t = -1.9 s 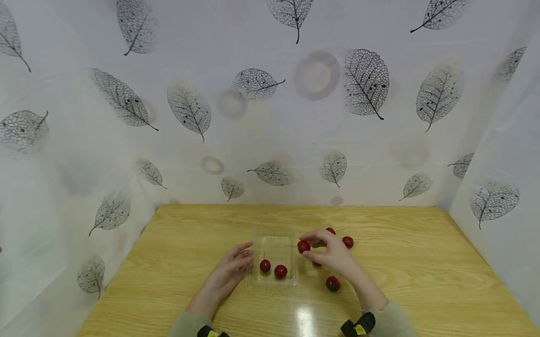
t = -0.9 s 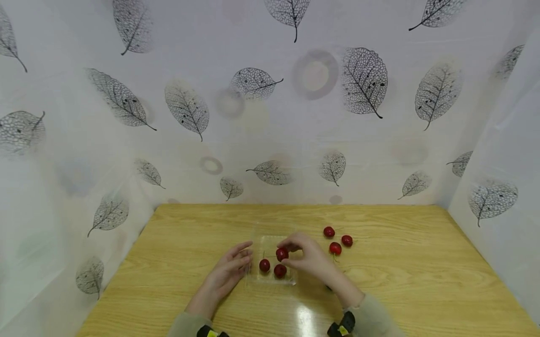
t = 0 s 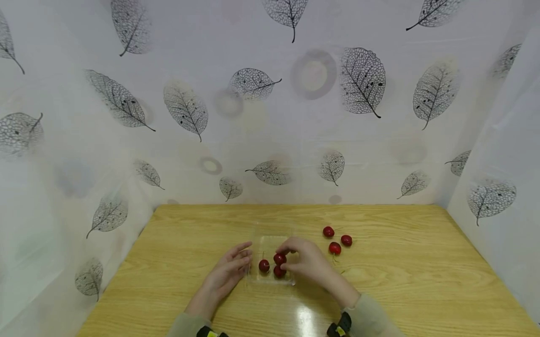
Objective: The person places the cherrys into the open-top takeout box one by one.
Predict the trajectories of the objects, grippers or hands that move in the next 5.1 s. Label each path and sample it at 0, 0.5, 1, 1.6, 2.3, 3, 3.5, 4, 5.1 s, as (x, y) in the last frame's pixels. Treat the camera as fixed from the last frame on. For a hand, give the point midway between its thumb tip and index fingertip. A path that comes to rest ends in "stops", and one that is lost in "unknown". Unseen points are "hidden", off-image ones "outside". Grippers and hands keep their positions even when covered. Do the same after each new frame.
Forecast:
red cherry: (279, 258) (278, 260) (263, 240) stops
right hand: (278, 261) (278, 261) (279, 259) (288, 251) (309, 242) (327, 234) (339, 231) (349, 232) (352, 238)

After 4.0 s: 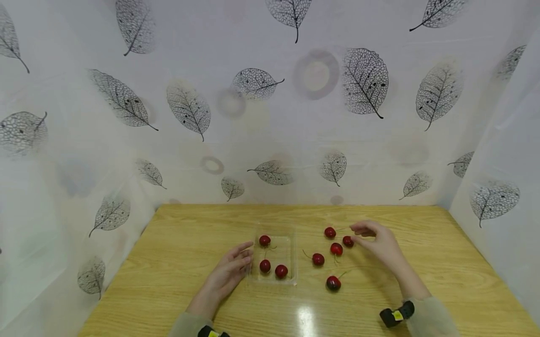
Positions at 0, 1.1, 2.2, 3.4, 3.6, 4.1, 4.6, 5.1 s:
red cherry: (348, 242) (348, 242) (347, 240) (349, 236) (347, 235) (340, 232) (331, 232) (320, 232)
right hand: (351, 232) (353, 238) (347, 241) (349, 237) (348, 236) (341, 232) (331, 232) (321, 232)

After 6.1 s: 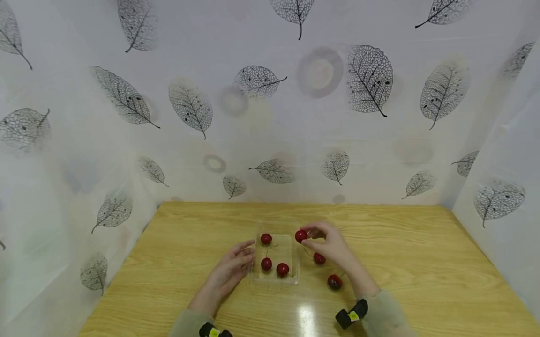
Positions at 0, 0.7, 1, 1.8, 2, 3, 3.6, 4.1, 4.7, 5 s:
red cherry: (301, 236) (284, 245) (279, 250) (277, 259) (276, 260) stops
right hand: (302, 236) (284, 245) (278, 251) (276, 260) (276, 261) (280, 252) (293, 241) (302, 233) (315, 226) (322, 225)

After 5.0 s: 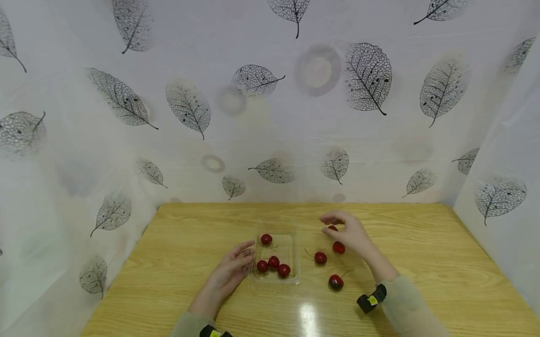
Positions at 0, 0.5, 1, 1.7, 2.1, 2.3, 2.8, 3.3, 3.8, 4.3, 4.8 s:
red cherry: (332, 229) (332, 229) (332, 229) (332, 229) (333, 231) (333, 230) (332, 230) (332, 230) (332, 229) (327, 227) (319, 227)
right hand: (322, 225) (330, 224) (334, 225) (335, 227) (333, 229) (333, 230) (333, 231) (334, 230) (332, 229) (327, 226) (319, 226)

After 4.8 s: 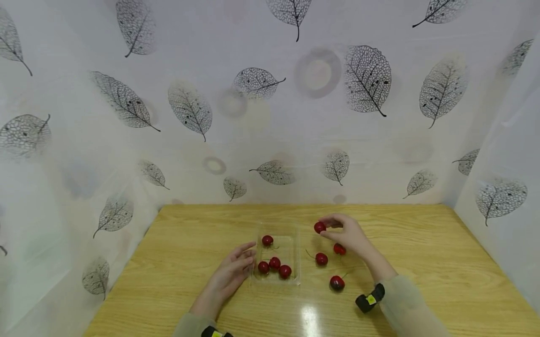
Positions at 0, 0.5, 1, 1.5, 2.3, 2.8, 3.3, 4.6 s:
red cherry: (320, 227) (310, 229) (303, 234) (295, 241) (283, 253) (282, 255) (281, 259) (289, 257)
right hand: (320, 227) (310, 229) (303, 235) (294, 241) (281, 253) stops

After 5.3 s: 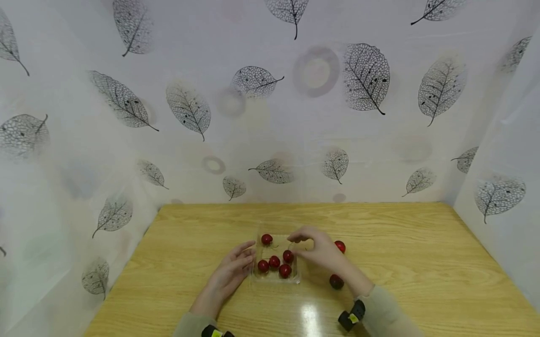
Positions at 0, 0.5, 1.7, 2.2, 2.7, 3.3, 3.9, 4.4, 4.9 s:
right hand: (290, 246) (300, 240) (326, 238) (336, 240) (339, 242) stops

